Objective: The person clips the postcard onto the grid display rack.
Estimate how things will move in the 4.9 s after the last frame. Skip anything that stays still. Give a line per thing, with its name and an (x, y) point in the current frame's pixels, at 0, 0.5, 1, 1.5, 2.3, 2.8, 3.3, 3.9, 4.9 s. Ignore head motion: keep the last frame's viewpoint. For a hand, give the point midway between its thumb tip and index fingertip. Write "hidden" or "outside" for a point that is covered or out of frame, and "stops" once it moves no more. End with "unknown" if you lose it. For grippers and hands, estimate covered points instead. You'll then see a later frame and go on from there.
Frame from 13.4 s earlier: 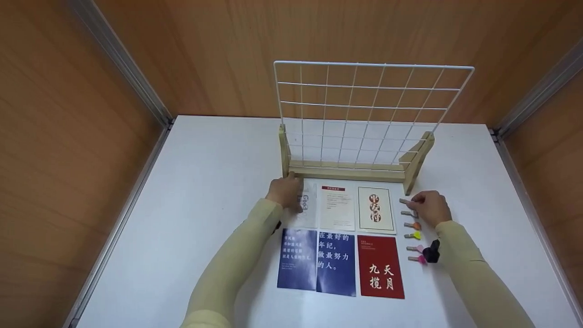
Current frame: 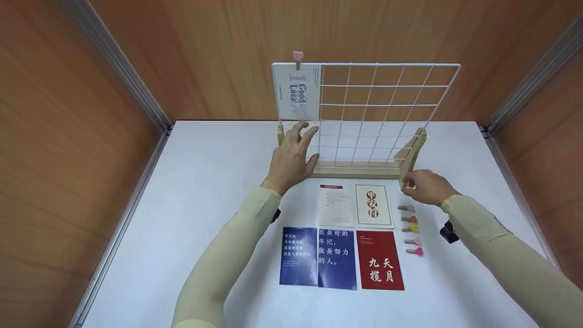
left hand: (314, 141) (321, 152) (326, 167) (332, 176) (330, 194) (327, 194) (323, 181) (326, 172) (327, 176)
right hand: (400, 190) (407, 201) (404, 207) (405, 210) (404, 211) (404, 211) (405, 209) (409, 208) (409, 200)

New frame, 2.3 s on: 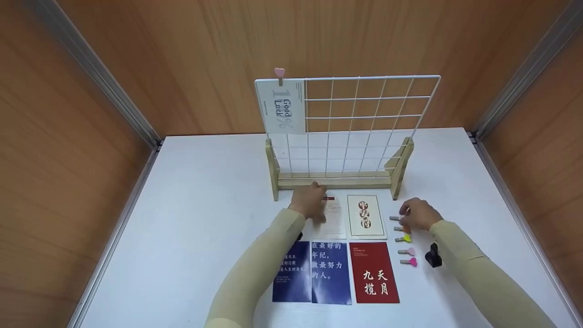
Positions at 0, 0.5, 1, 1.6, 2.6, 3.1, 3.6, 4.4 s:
white postcard with red header: (329, 217) (329, 217) (328, 215) (331, 211) (332, 209) (333, 209) (334, 200) (344, 159)
pale blue heart clip: (397, 219) (397, 218) (400, 216) (404, 215) (405, 213) (406, 211) stops
left hand: (322, 207) (319, 207) (314, 193) (317, 185) (317, 188) (321, 191) (326, 185) (331, 145)
right hand: (396, 220) (397, 221) (397, 219) (401, 217) (401, 210) (403, 208) (405, 206) (408, 209)

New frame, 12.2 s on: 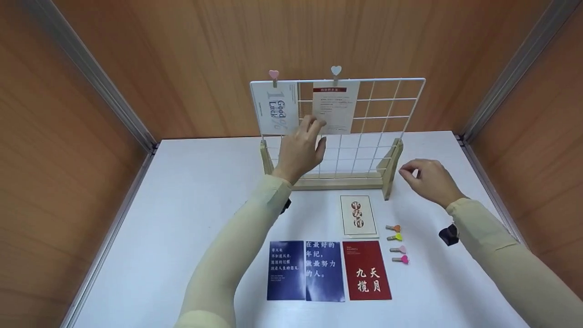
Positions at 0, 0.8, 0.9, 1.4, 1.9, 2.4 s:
left hand: (321, 130) (335, 154) (338, 158) (349, 168) (351, 184) (352, 198)
right hand: (397, 173) (394, 207) (393, 211) (388, 224) (388, 227) (389, 230)

